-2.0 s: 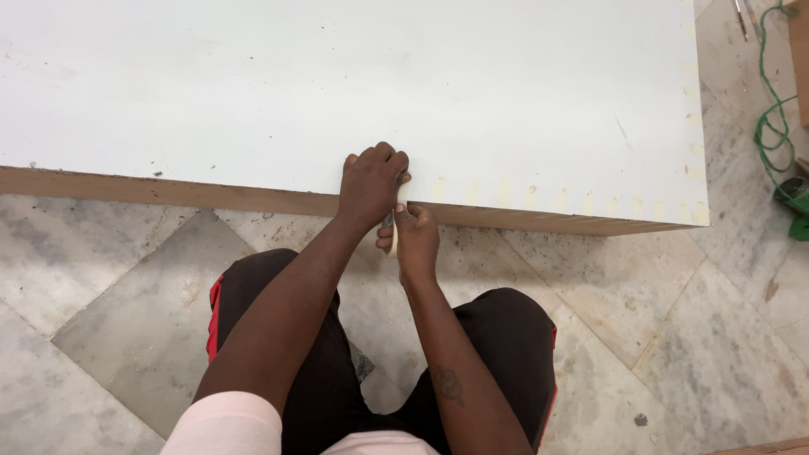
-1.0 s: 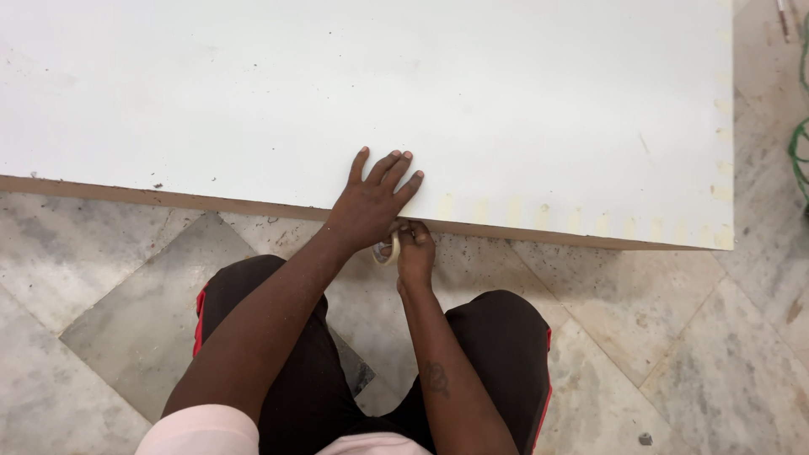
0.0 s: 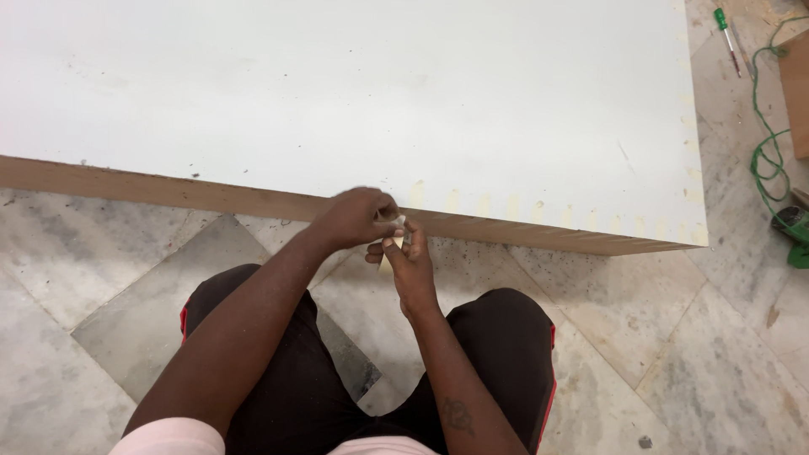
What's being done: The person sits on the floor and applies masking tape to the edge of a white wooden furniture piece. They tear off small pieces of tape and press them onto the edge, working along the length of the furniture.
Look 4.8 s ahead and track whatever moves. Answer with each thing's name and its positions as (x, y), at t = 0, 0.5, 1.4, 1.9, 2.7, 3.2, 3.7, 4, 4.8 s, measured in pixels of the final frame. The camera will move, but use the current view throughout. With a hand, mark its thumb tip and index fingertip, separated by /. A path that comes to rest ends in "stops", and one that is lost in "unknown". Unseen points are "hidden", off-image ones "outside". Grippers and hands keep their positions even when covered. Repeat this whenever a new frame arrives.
roll of masking tape: (392, 246) (383, 247) (375, 248) (371, 257) (443, 290) (465, 293) (339, 255) (337, 247) (360, 274)
left hand: (400, 230)/(392, 216) (396, 187)/(390, 186) (401, 181)/(394, 157) (396, 231)/(405, 184) (401, 211)/(443, 193) (429, 245)/(446, 178) (338, 213)/(333, 203) (334, 208)/(326, 212) (383, 198)/(376, 197)
right hand: (386, 239)/(399, 217) (390, 225)/(395, 213) (387, 221)/(386, 218) (385, 230)/(385, 225) (468, 276)/(458, 271) (470, 285)/(484, 267) (333, 255)/(353, 230) (331, 249)/(354, 216) (377, 247)/(383, 236)

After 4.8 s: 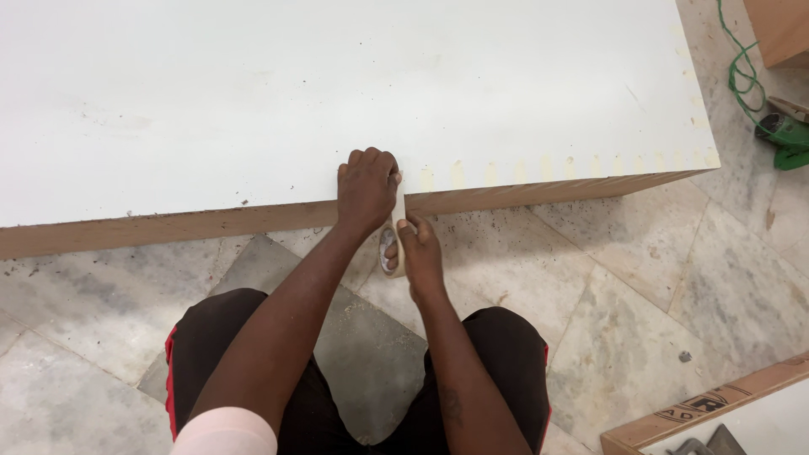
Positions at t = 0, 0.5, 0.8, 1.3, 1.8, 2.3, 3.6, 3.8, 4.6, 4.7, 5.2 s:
roll of masking tape: (392, 252) (392, 248) (388, 247) (377, 250) (366, 260) (375, 242) (354, 244) (353, 244) (349, 252) (349, 253) (342, 265)
left hand: (399, 175)/(393, 175) (394, 170)/(390, 169) (395, 176)/(390, 168) (397, 213)/(398, 167) (384, 218)/(396, 177) (374, 207)/(376, 165) (355, 177)/(351, 176) (356, 178)/(351, 177) (364, 222)/(373, 178) (361, 225)/(373, 178) (358, 216)/(378, 168)
right hand: (403, 222)/(404, 213) (400, 216)/(390, 217) (395, 215)/(385, 218) (387, 216)/(379, 216) (388, 227)/(381, 224) (371, 229)/(376, 209) (359, 219)/(356, 219) (358, 219)/(353, 222) (362, 227)/(353, 223) (361, 227)/(353, 222) (360, 238)/(352, 236)

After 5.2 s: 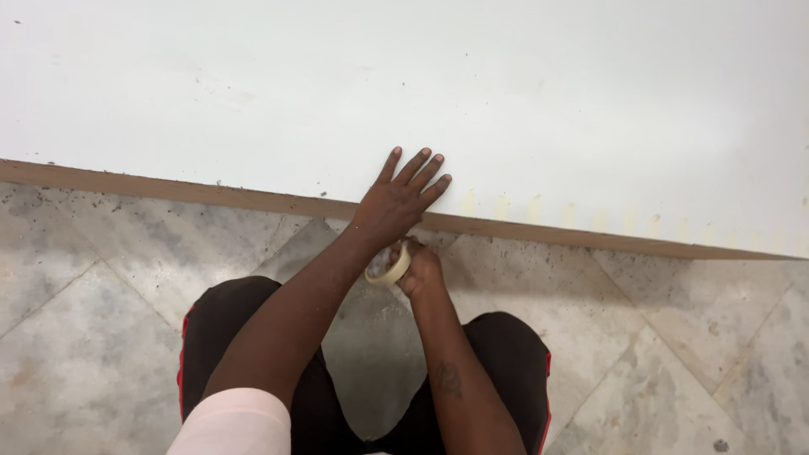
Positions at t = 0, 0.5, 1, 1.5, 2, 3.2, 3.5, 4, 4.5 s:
roll of masking tape: (388, 263) (408, 272) (398, 257) (396, 245) (394, 244) (381, 244) (377, 249) (389, 269) (464, 268)
left hand: (418, 220)/(448, 177) (183, 266)/(199, 225) (404, 244)/(393, 236) (410, 191)/(402, 191) (415, 186)/(406, 183) (402, 223)/(414, 172) (395, 218)/(416, 174) (381, 204)/(416, 174) (428, 236)/(431, 178)
right hand: (411, 241)/(402, 237) (414, 250)/(410, 246) (392, 253)/(405, 217) (406, 221)/(414, 211) (405, 220)/(407, 213) (395, 221)/(389, 215) (402, 227)/(391, 224) (401, 233)/(399, 238) (470, 259)/(480, 253)

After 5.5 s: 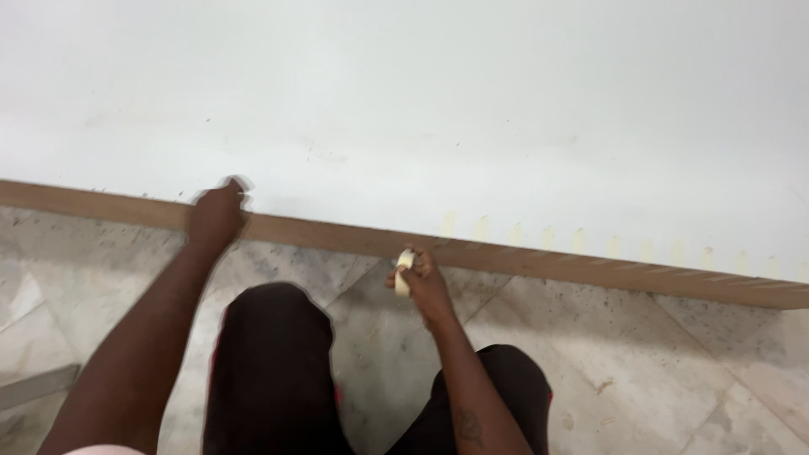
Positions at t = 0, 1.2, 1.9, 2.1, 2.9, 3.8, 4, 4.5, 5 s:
roll of masking tape: (403, 273) (414, 281) (412, 281) (413, 283) (415, 276) (405, 275) (394, 273) (396, 285) (398, 289)
left hand: (244, 214)/(247, 197) (432, 213)/(426, 212) (433, 214)/(426, 210) (433, 218)/(430, 199) (427, 249)/(432, 207) (405, 230)/(387, 244) (410, 251)/(397, 247) (416, 209)/(408, 208) (419, 210)/(411, 207)
right hand: (401, 264)/(407, 246) (425, 253)/(426, 248) (424, 251)/(422, 251) (424, 252)/(422, 253) (427, 252)/(425, 249) (401, 267)/(419, 248) (392, 263)/(407, 239) (405, 257)/(412, 252) (408, 260)/(403, 263)

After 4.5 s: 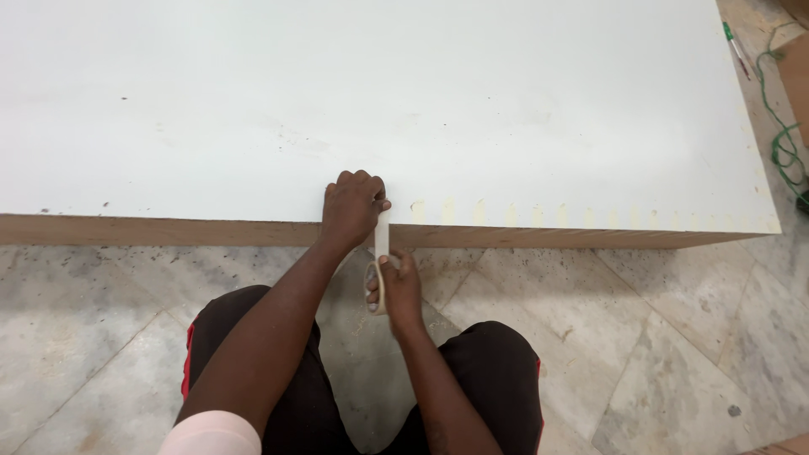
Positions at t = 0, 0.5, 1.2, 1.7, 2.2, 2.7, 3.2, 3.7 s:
roll of masking tape: (377, 287) (378, 290) (367, 276) (365, 280) (344, 292) (346, 278) (446, 230) (448, 210)
left hand: (389, 204)/(380, 203) (392, 205)/(382, 202) (392, 225)/(385, 188) (378, 253)/(382, 202) (368, 246)/(375, 201) (371, 234)/(359, 195) (360, 220)/(336, 184) (329, 211)/(297, 168)
right hand: (384, 256)/(386, 249) (385, 258)/(379, 262) (376, 249)/(370, 253) (373, 256)/(367, 248) (354, 260)/(340, 255) (350, 247)/(348, 240) (413, 221)/(425, 197) (404, 228)/(428, 183)

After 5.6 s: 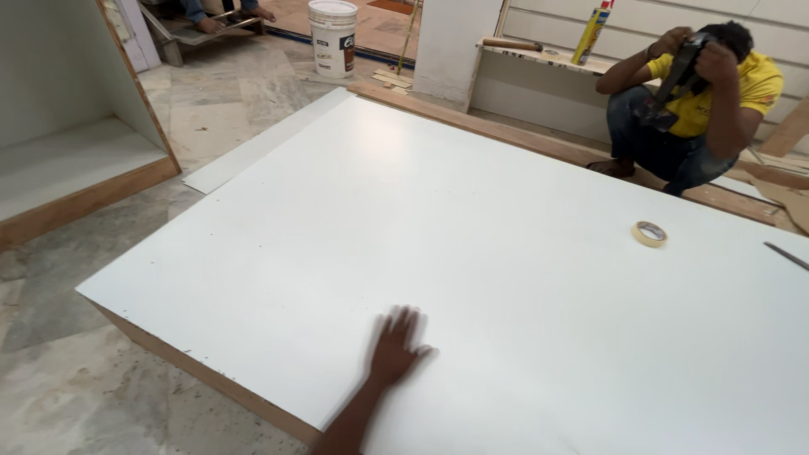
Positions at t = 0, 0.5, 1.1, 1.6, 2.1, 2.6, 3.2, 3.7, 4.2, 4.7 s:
left hand: (424, 348)/(408, 313) (301, 336)/(282, 307) outside outside outside outside outside outside outside outside

